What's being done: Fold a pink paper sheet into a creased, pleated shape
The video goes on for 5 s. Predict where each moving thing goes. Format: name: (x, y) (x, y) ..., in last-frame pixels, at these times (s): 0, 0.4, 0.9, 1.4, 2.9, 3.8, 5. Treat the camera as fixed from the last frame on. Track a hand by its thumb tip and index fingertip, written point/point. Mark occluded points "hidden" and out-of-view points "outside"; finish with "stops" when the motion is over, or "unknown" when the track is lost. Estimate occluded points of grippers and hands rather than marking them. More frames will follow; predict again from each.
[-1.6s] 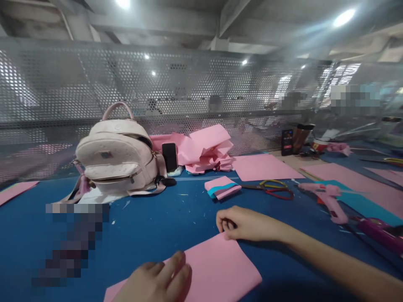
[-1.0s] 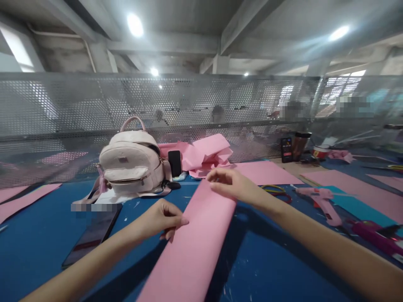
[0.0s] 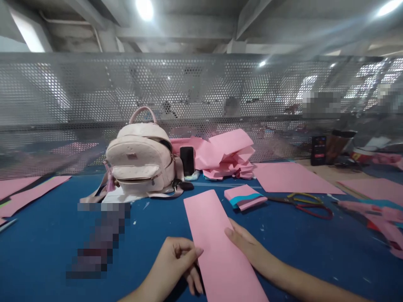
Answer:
folded pink paper sheet: (219, 247) (218, 245) (215, 243) (213, 247) (216, 256) (218, 261) (219, 246)
left hand: (207, 245)/(204, 264) (207, 244)/(203, 264) (203, 239)/(197, 258) (202, 239)/(192, 259) (206, 246)/(190, 267) (208, 252)/(189, 268) (209, 246)/(186, 265)
right hand: (224, 226)/(211, 214) (223, 225)/(210, 215) (224, 230)/(217, 230) (223, 231)/(220, 231) (222, 223)/(232, 229) (233, 209)/(227, 222) (229, 209)/(234, 217)

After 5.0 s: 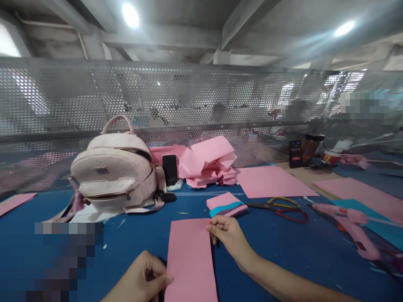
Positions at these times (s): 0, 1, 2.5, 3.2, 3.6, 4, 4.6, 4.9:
folded pink paper sheet: (191, 268) (189, 280) (183, 280) (185, 274) (186, 271) (182, 259) (180, 262) (179, 262)
left hand: (180, 270)/(155, 296) (178, 281)/(160, 297) (163, 247)/(171, 257) (162, 248)/(162, 261) (159, 247)/(162, 256) (154, 235)/(156, 250) (149, 229)/(150, 245) (147, 229)/(148, 245)
right hand: (203, 225)/(210, 232) (203, 225)/(206, 233) (193, 248)/(206, 261) (193, 253)/(214, 263) (196, 247)/(216, 258) (196, 250)/(219, 257) (191, 253)/(216, 256) (194, 254)/(217, 258)

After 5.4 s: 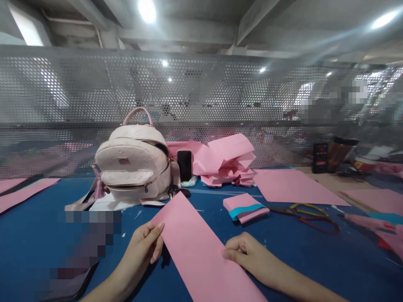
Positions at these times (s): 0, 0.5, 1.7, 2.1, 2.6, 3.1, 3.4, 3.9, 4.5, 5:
folded pink paper sheet: (199, 252) (201, 254) (201, 256) (201, 255) (203, 254) (201, 246) (202, 244) (203, 245) (201, 242) (202, 241)
left hand: (167, 220)/(163, 243) (164, 219)/(160, 240) (163, 219)/(152, 246) (163, 218)/(153, 244) (163, 218)/(152, 241) (162, 216)/(155, 235) (163, 215)/(153, 238) (162, 216)/(151, 238) (161, 216)/(155, 234) (160, 218)/(156, 233)
right hand: (218, 253)/(244, 259) (222, 254)/(249, 262) (240, 265)/(263, 268) (251, 277)/(271, 271) (262, 285)/(278, 275) (262, 276)/(276, 273) (266, 272)/(276, 273) (262, 271)/(276, 269) (259, 269)/(276, 267) (263, 270)/(275, 271)

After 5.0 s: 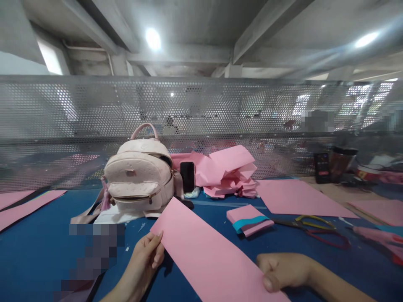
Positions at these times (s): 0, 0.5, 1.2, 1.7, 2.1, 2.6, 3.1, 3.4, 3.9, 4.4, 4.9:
folded pink paper sheet: (206, 254) (206, 255) (209, 258) (210, 272) (213, 289) (218, 292) outside outside (211, 288) (218, 285) (218, 292)
left hand: (164, 230)/(160, 247) (163, 229)/(159, 246) (165, 232)/(161, 249) (165, 238)/(162, 250) (155, 256)/(158, 261) (151, 281)/(160, 253) (179, 280)/(186, 257) (205, 270)/(201, 266) (171, 275)/(187, 268) (171, 279)/(191, 270) (163, 280)/(186, 265)
right hand: (267, 285)/(282, 288) (267, 282)/(278, 290) (254, 271)/(249, 282) (247, 275)/(240, 282) (267, 293)/outside (283, 282)/(288, 282) (291, 301)/outside (222, 273)/(207, 254) (195, 249)/(190, 245) (194, 246)/(193, 246) (190, 245)/(194, 251)

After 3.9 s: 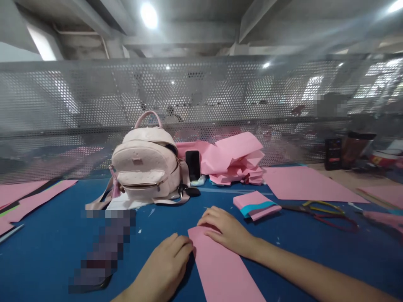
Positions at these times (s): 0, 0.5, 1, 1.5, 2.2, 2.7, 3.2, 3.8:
folded pink paper sheet: (222, 267) (228, 262) (227, 269) (227, 271) (228, 272) (229, 273) (229, 275) (233, 275)
left hand: (184, 255)/(198, 249) (183, 258)/(202, 251) (176, 259)/(197, 247) (174, 260)/(199, 240) (175, 258)/(197, 237) (174, 260)/(196, 243) (174, 261)/(199, 243) (177, 275)/(206, 253)
right hand: (204, 233)/(199, 229) (204, 230)/(202, 230) (200, 229)/(204, 234) (196, 233)/(202, 235) (200, 229)/(201, 233) (198, 234)/(202, 237) (198, 235)/(202, 238) (199, 267)/(196, 242)

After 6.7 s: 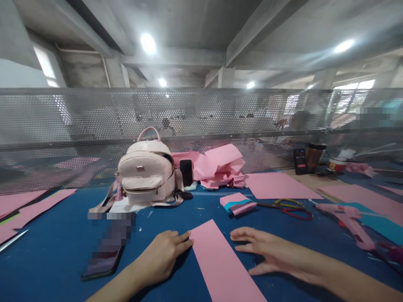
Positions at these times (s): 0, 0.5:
folded pink paper sheet: (220, 263) (219, 253)
right hand: (243, 240)/(230, 226) (226, 244)/(234, 263)

